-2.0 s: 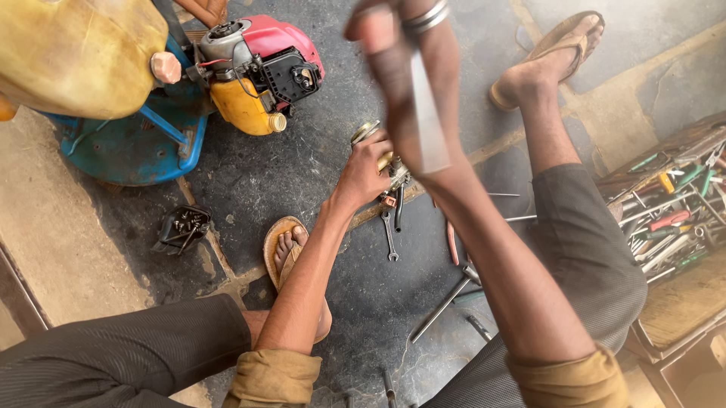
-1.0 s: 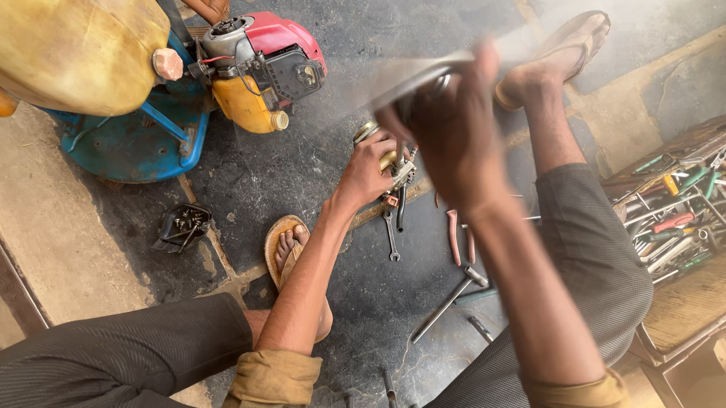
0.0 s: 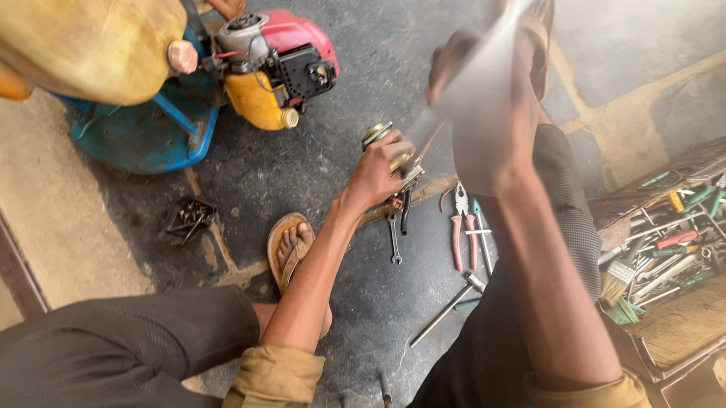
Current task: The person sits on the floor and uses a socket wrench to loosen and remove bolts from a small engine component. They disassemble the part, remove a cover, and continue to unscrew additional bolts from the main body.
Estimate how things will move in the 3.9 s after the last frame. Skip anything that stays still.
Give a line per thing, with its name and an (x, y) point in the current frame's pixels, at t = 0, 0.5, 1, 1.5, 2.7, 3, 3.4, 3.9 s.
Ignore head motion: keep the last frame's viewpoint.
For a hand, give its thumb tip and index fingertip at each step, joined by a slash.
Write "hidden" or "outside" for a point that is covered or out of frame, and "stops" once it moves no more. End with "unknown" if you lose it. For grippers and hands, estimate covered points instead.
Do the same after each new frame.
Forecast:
steel T-handle socket wrench: (451, 91) (438, 78) (437, 81) (449, 86) (447, 70) (436, 74) stops
left hand: (399, 169)/(413, 155) (401, 170)/(415, 156) (406, 169)/(411, 157) (399, 170)/(413, 155) (390, 175)/(390, 138) (392, 175)/(390, 141) (399, 170)/(400, 143) (399, 167)/(400, 138)
right hand: (480, 52)/(442, 71) (459, 37)/(418, 78) (485, 28)/(437, 60) (426, 49)/(416, 53) outside/(467, 51) outside/(457, 48) (523, 2)/(464, 56) (520, 7)/(499, 27)

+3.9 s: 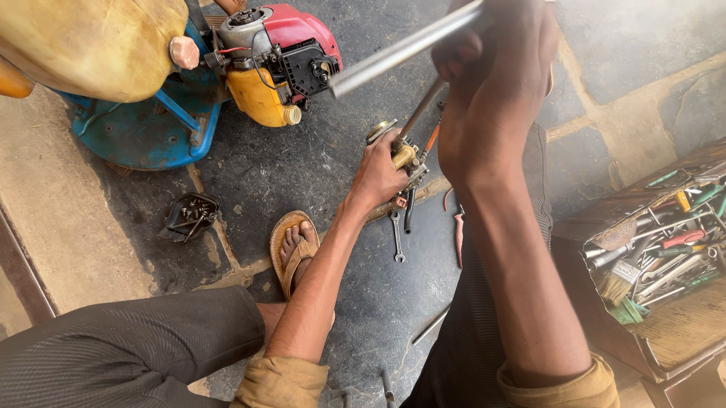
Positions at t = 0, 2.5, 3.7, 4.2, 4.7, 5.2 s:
steel T-handle socket wrench: (442, 75) hidden (454, 77) (428, 73) (410, 70) (430, 50)
left hand: (403, 165)/(404, 135) (387, 170)/(402, 134) (385, 166)/(398, 130) (383, 172)/(388, 134) (395, 170)/(400, 129) (395, 171)/(404, 138)

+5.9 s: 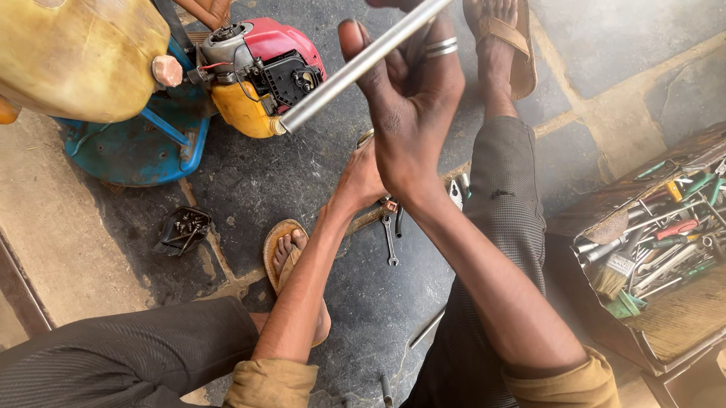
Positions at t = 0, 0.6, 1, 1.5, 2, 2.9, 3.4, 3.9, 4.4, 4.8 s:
steel T-handle socket wrench: (383, 68) (410, 71) (406, 71) (400, 83) (416, 78) (407, 85) (410, 61) (430, 60) (427, 71) (413, 74)
metal pump body with brass fittings: (379, 168) (389, 164) (389, 165) stops
left hand: (410, 174)/(396, 130) (387, 173)/(392, 143) (389, 171)/(393, 144) (386, 175)/(396, 143) (395, 168)/(397, 147) (403, 171)/(401, 151) (391, 175)/(400, 147) (390, 171)/(396, 146) (392, 174)/(398, 151) (397, 172)/(401, 154)
right hand: (367, 54)/(381, 25) (442, 20)/(398, 55) (463, 5)/(405, 65) (436, 39)/(404, 48) (419, 30)/(408, 75) (434, 23)/(398, 65) (487, 7)/(419, 38) (468, 17)/(434, 31) (430, 28)/(421, 28) (444, 24)/(385, 75)

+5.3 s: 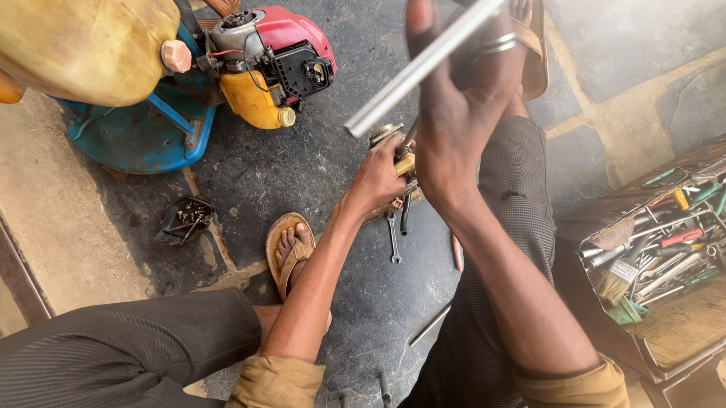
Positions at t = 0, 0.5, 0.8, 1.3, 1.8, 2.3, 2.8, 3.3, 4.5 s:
steel T-handle socket wrench: (437, 70) (416, 67) (442, 68) (456, 80) (428, 74) (452, 62) (573, 130) (448, 271) (436, 280)
metal pump body with brass fittings: (398, 163) (397, 164) (400, 163) (399, 162) (399, 163) (402, 165) (398, 164) (393, 160) (362, 178)
left hand: (403, 175)/(408, 152) (397, 174)/(406, 150) (401, 172)/(410, 148) (400, 170)/(406, 150) (398, 174)/(408, 149) (398, 173)/(409, 150) (399, 173)/(409, 145) (393, 167)/(402, 143) (334, 205)/(345, 174)
right hand: (417, 34)/(426, 40) (458, 27)/(398, 63) (451, 32)/(429, 51) (520, 21)/(455, 56) (470, 27)/(432, 56) (502, 21)/(444, 53) (648, 78)/(566, 134) (470, 228)/(451, 234) (421, 230)/(429, 222)

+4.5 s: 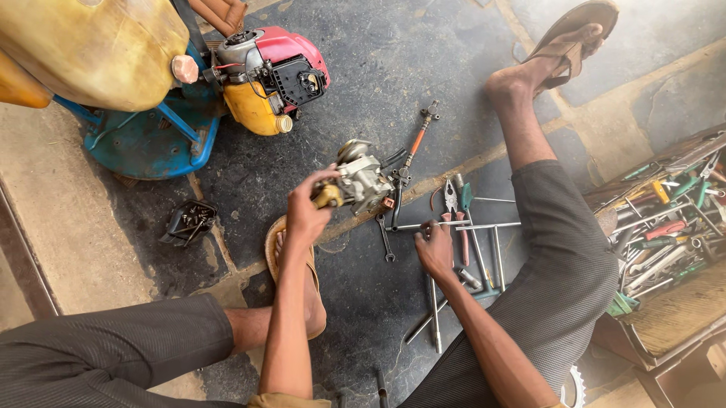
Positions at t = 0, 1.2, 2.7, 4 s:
metal pump body with brass fittings: (357, 181) (339, 190) stops
small metal pump head cover: (386, 185) (374, 188) stops
long steel bolts: hidden (280, 198) (242, 191) hidden
left hand: (331, 206)/(340, 175) (293, 214)/(293, 192) (254, 200)/(255, 188) (245, 186)/(221, 160)
right hand: (415, 230)/(423, 222) (342, 214)/(327, 183) (368, 318)/(358, 296) (366, 304)/(358, 280)

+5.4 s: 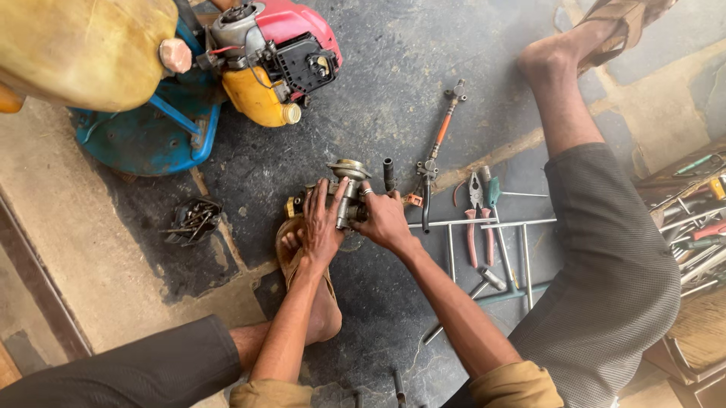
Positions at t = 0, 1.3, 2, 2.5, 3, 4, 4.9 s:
metal pump body with brass fittings: (344, 199) (353, 205) (356, 204) (355, 205) (355, 209) (348, 203) (349, 200)
small metal pump head cover: (380, 204) (387, 219) (443, 220) (492, 187) (536, 169) (526, 175) (526, 175)
left hand: (343, 226)/(345, 177) (346, 222)/(365, 183) (345, 221)/(361, 178) (345, 226)/(359, 182) (350, 234)/(360, 187) (342, 232)/(334, 171) (332, 214)/(315, 176)
right hand: (353, 224)/(363, 179) (377, 234)/(371, 211) (436, 214)/(442, 190) (496, 168)/(501, 168) (523, 158)/(530, 157) (350, 236)/(347, 162) (351, 227)/(357, 173)

